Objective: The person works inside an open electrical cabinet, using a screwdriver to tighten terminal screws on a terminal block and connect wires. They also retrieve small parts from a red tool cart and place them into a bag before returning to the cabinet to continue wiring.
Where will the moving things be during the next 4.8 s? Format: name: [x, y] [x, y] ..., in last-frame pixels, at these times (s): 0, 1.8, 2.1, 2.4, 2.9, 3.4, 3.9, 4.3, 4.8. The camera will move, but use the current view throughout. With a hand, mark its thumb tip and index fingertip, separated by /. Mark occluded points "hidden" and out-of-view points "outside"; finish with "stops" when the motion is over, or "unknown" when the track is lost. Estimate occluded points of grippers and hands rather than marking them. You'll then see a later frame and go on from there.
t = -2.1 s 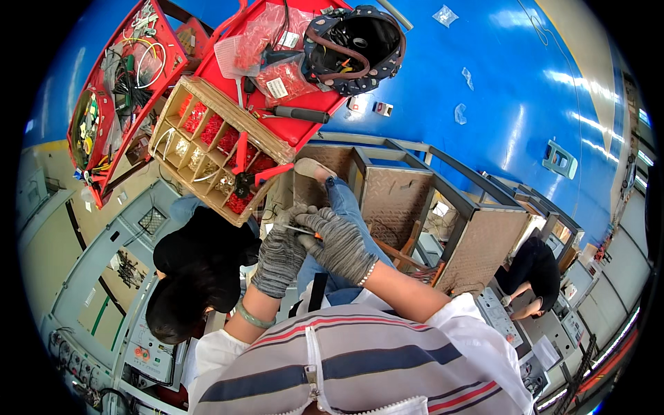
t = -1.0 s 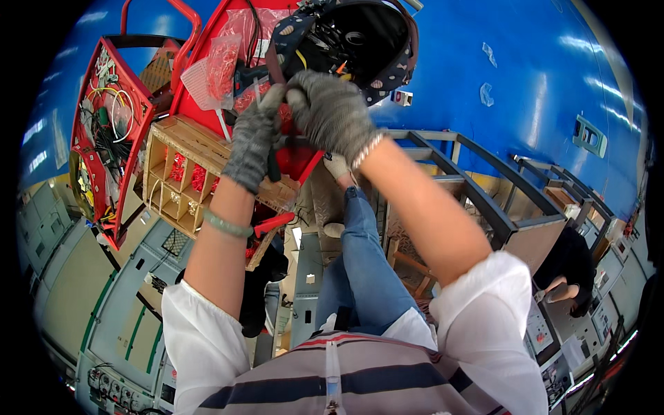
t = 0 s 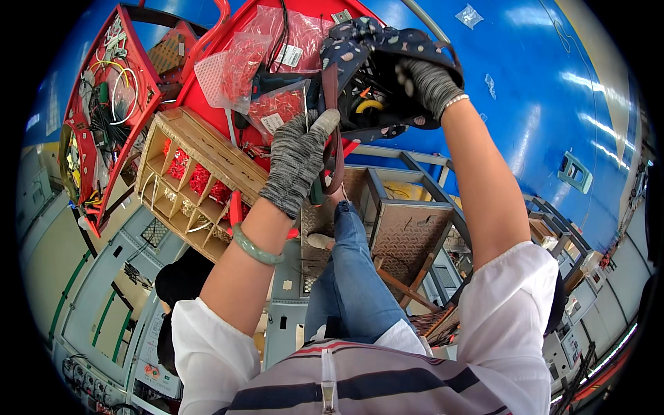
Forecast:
screwdriver with orange and dark green handle: [309, 143] [317, 145] [315, 146] [322, 147] [330, 146] [331, 147] [330, 151] [291, 180] [276, 274]
yellow tape roll: [368, 107] [376, 87] [379, 64] [379, 64] [379, 64] [379, 64] hidden hidden hidden
left hand: [334, 111]/[335, 130] [340, 115]/[341, 131] [336, 113]/[338, 127] [351, 116]/[350, 132] [356, 114]/[355, 131] [357, 115]/[355, 131] [355, 125]/[353, 139] [300, 146]/[311, 152] [263, 250]/[284, 242]
right hand: [395, 70]/[394, 65] [377, 83]/[385, 79] [387, 72]/[385, 66] [392, 104]/[393, 94] [377, 104]/[386, 91] [364, 126]/[370, 114] [366, 126]/[361, 111] [379, 129]/[376, 117] [315, 258]/[311, 247]

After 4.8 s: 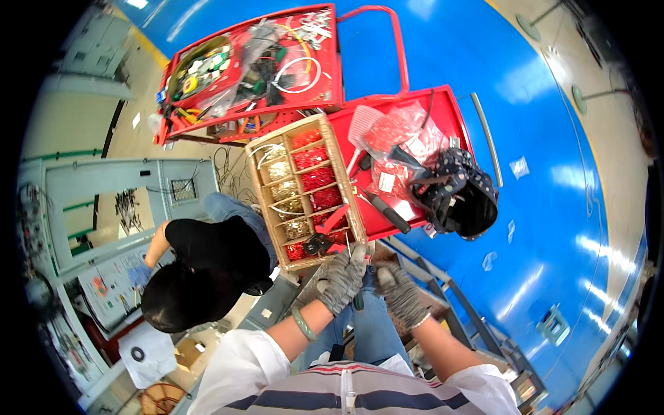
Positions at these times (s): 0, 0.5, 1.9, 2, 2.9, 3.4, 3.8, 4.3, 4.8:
screwdriver with orange and dark green handle: [353, 270] [321, 328] [358, 169] [360, 168] [364, 171] [354, 160] [253, 96] [229, 78] [253, 73]
oval tin of small parts: [201, 68] [201, 68] [201, 68] [201, 68] [201, 68] [201, 68] [201, 68] [202, 76] [216, 73]
left hand: [362, 247]/[368, 253] [294, 324]/[297, 317] [309, 351]/[308, 345] [307, 356]/[306, 349] [307, 335]/[307, 328] [306, 306]/[306, 304] [312, 254]/[292, 240] [319, 254]/[298, 238] [317, 255]/[297, 238]
right hand: [380, 274]/[378, 267] [314, 335]/[318, 327] [351, 168]/[351, 170] [353, 169]/[354, 172] [355, 168]/[357, 168] [342, 158]/[346, 160] [246, 102]/[249, 93] [225, 84]/[229, 73] [249, 77]/[253, 70]

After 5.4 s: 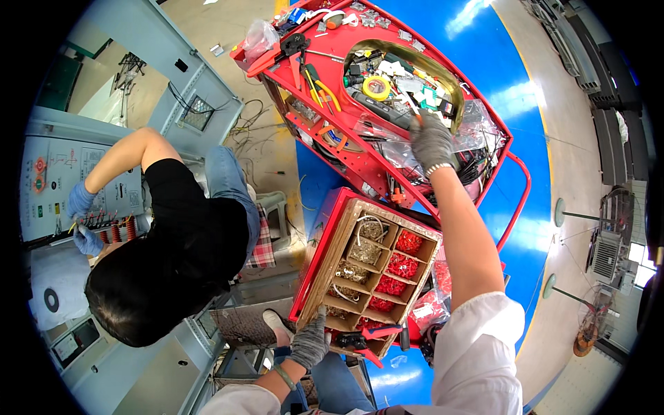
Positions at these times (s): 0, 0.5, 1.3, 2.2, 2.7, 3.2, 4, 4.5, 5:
screwdriver with orange and dark green handle: [419, 119] [406, 99] [419, 115] [437, 130] [433, 150] [429, 217] [354, 358] outside outside
yellow tape roll: [376, 88] [398, 90] [445, 105] [445, 105] [445, 105] [445, 105] [445, 105] hidden hidden
left hand: [328, 334]/[319, 308] [328, 335]/[320, 309] [328, 336]/[319, 309] [327, 335]/[318, 309] [325, 334]/[316, 310] [327, 332]/[319, 306] [282, 370]/[280, 360] outside outside
right hand: [413, 118]/[418, 112] [400, 97]/[405, 94] [418, 115]/[420, 113] [437, 131]/[436, 126] [436, 149]/[436, 139] [431, 224]/[428, 216] [349, 365]/[347, 359] outside outside

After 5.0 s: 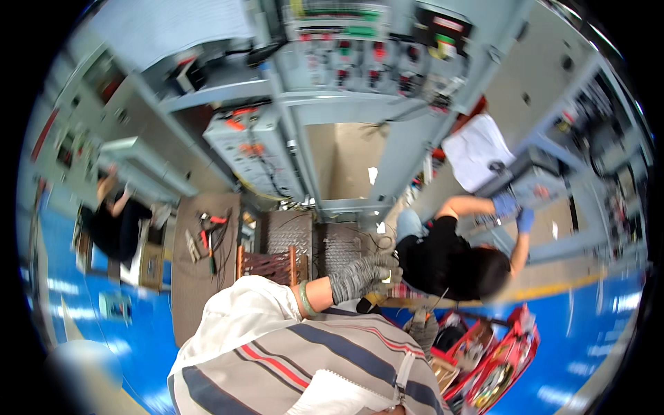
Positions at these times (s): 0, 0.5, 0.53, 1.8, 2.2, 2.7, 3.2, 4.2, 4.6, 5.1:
screwdriver with orange and dark green handle: [428, 313] [435, 312] [435, 312] hidden [365, 178] [406, 171] [440, 169] hidden hidden hidden
black square panel meter: [188, 75] [188, 75] [188, 75] [192, 118] [318, 174] [367, 167] [372, 155] [537, 55] [525, 29] hidden
left hand: [387, 273]/[396, 265] [330, 264]/[333, 258] [328, 259]/[331, 255] [185, 119]/[200, 109] [329, 194]/[338, 165] [338, 157]/[366, 165] [329, 167]/[368, 156] [403, 63]/[410, 39] [426, 26]/outside [421, 22]/[415, 6]
right hand: [416, 313]/[414, 311] [421, 301]/[421, 298] [422, 299]/[422, 295] [381, 223]/[385, 211] [333, 204]/[347, 152] [368, 204]/[403, 145] [397, 184]/[427, 136] [544, 61]/[550, 58] [540, 33]/[522, 29] unknown

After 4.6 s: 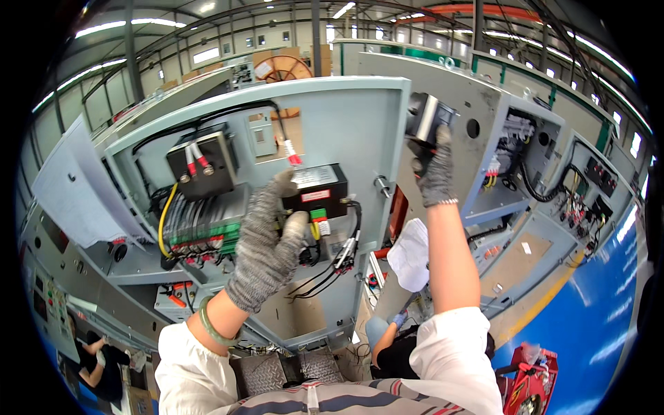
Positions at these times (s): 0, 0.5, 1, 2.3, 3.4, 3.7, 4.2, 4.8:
black square panel meter: [427, 120] hidden hidden hidden [288, 194] hidden hidden hidden
small brass mounting clip: hidden hidden hidden hidden hidden hidden [276, 318] [283, 358]
black wire pair with red ring terminals: [292, 151] [292, 151] [286, 198] [265, 124] [336, 143] stops
grey cabinet door with wired components: [270, 171] [270, 171] hidden hidden [298, 211] stops
left hand: [298, 218]/[292, 174] [294, 212]/[289, 183] [252, 196]/[290, 189] [268, 210]/[259, 143] [246, 208]/[238, 169] [231, 268]/[217, 225] [280, 335]/[283, 306] [286, 367]/[294, 354]

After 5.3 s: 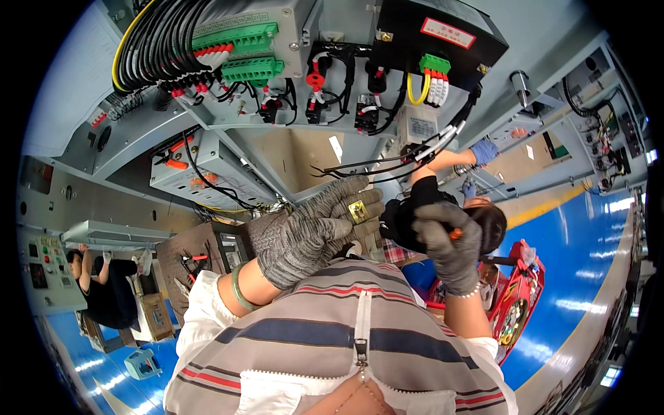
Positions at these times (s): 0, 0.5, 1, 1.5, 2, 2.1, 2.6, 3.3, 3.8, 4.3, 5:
screwdriver with orange and dark green handle: [455, 233] [387, 250] [395, 262] [573, 51] outside outside outside outside outside [573, 70] [569, 74]
small brass mounting clip: [358, 212] [348, 225] [373, 207] outside outside outside outside outside outside hidden hidden
left hand: [349, 225]/[366, 184] [345, 226]/[361, 209] [364, 245]/[384, 179] unknown
right hand: [429, 220]/[422, 214] [365, 237]/[351, 221] [398, 233]/[382, 214] [534, 11]/outside outside outside outside unknown

